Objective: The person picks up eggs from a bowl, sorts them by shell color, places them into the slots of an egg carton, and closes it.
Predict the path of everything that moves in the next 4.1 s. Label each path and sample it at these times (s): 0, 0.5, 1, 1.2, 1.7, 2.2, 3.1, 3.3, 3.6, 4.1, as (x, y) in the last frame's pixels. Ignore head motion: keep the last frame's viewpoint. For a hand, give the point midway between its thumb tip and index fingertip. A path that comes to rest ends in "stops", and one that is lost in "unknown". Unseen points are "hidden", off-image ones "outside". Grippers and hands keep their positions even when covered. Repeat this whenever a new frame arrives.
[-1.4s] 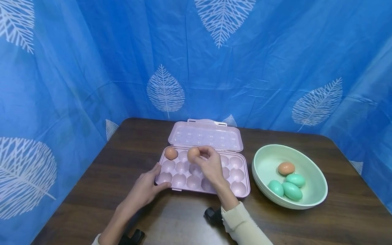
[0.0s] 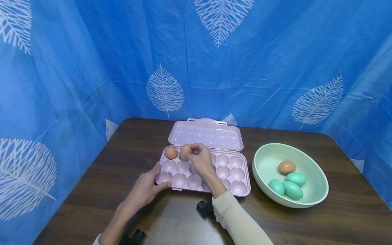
right hand: (187, 151) (186, 152) (187, 151) (188, 151) (188, 151) (190, 152) (200, 148) (202, 148) (207, 149) (215, 150)

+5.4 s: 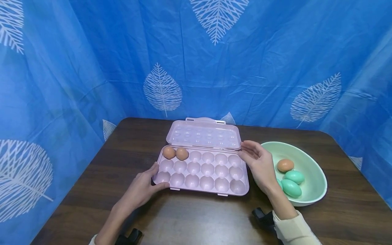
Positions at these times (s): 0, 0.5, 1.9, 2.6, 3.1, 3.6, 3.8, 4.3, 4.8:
brown egg: (285, 165) (285, 165) (285, 165) (285, 165) (282, 165) (279, 163) (278, 163) (271, 166) (269, 167)
right hand: (242, 147) (253, 147) (274, 149) (278, 151) (283, 153) (279, 158) (279, 159) (273, 163) (270, 166)

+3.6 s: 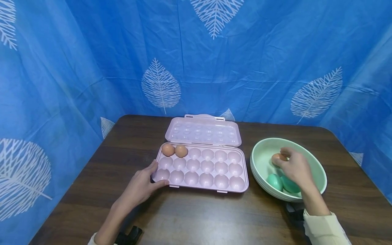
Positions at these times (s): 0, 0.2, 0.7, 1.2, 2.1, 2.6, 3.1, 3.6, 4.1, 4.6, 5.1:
brown egg: (279, 160) (278, 160) (271, 163) (269, 163) (266, 158) (267, 154) (267, 151) (258, 149) (245, 148) (233, 148) (230, 149)
right hand: (279, 154) (279, 156) (273, 160) (271, 163) (269, 156) (269, 152) (270, 150) (261, 147) (248, 146) (235, 148) (231, 149)

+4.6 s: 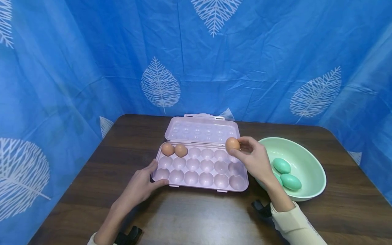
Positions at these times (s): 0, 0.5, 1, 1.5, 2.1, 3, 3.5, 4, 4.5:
brown egg: (233, 146) (230, 146) (227, 145) (222, 147) (215, 148) (204, 149) (200, 150) (198, 150) (197, 149)
right hand: (235, 146) (231, 147) (228, 145) (223, 147) (217, 149) (206, 150) (202, 150) (199, 150) (198, 149)

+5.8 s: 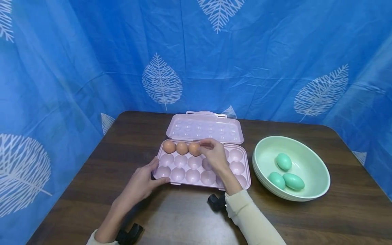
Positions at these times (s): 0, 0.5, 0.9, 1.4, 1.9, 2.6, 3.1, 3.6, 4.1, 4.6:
right hand: (200, 145) (202, 144) (204, 142) (211, 147) (213, 149) (225, 151) (237, 153) (248, 152) (257, 155) (265, 159)

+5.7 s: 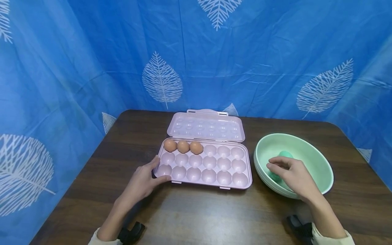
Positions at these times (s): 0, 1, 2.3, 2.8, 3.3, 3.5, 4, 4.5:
green egg: (277, 177) (272, 164) (268, 170) (267, 169) (268, 165) (270, 161) (272, 157) (273, 155)
right hand: (270, 163) (275, 156) (268, 167) (267, 167) (269, 162) (272, 157) (275, 154) (277, 153)

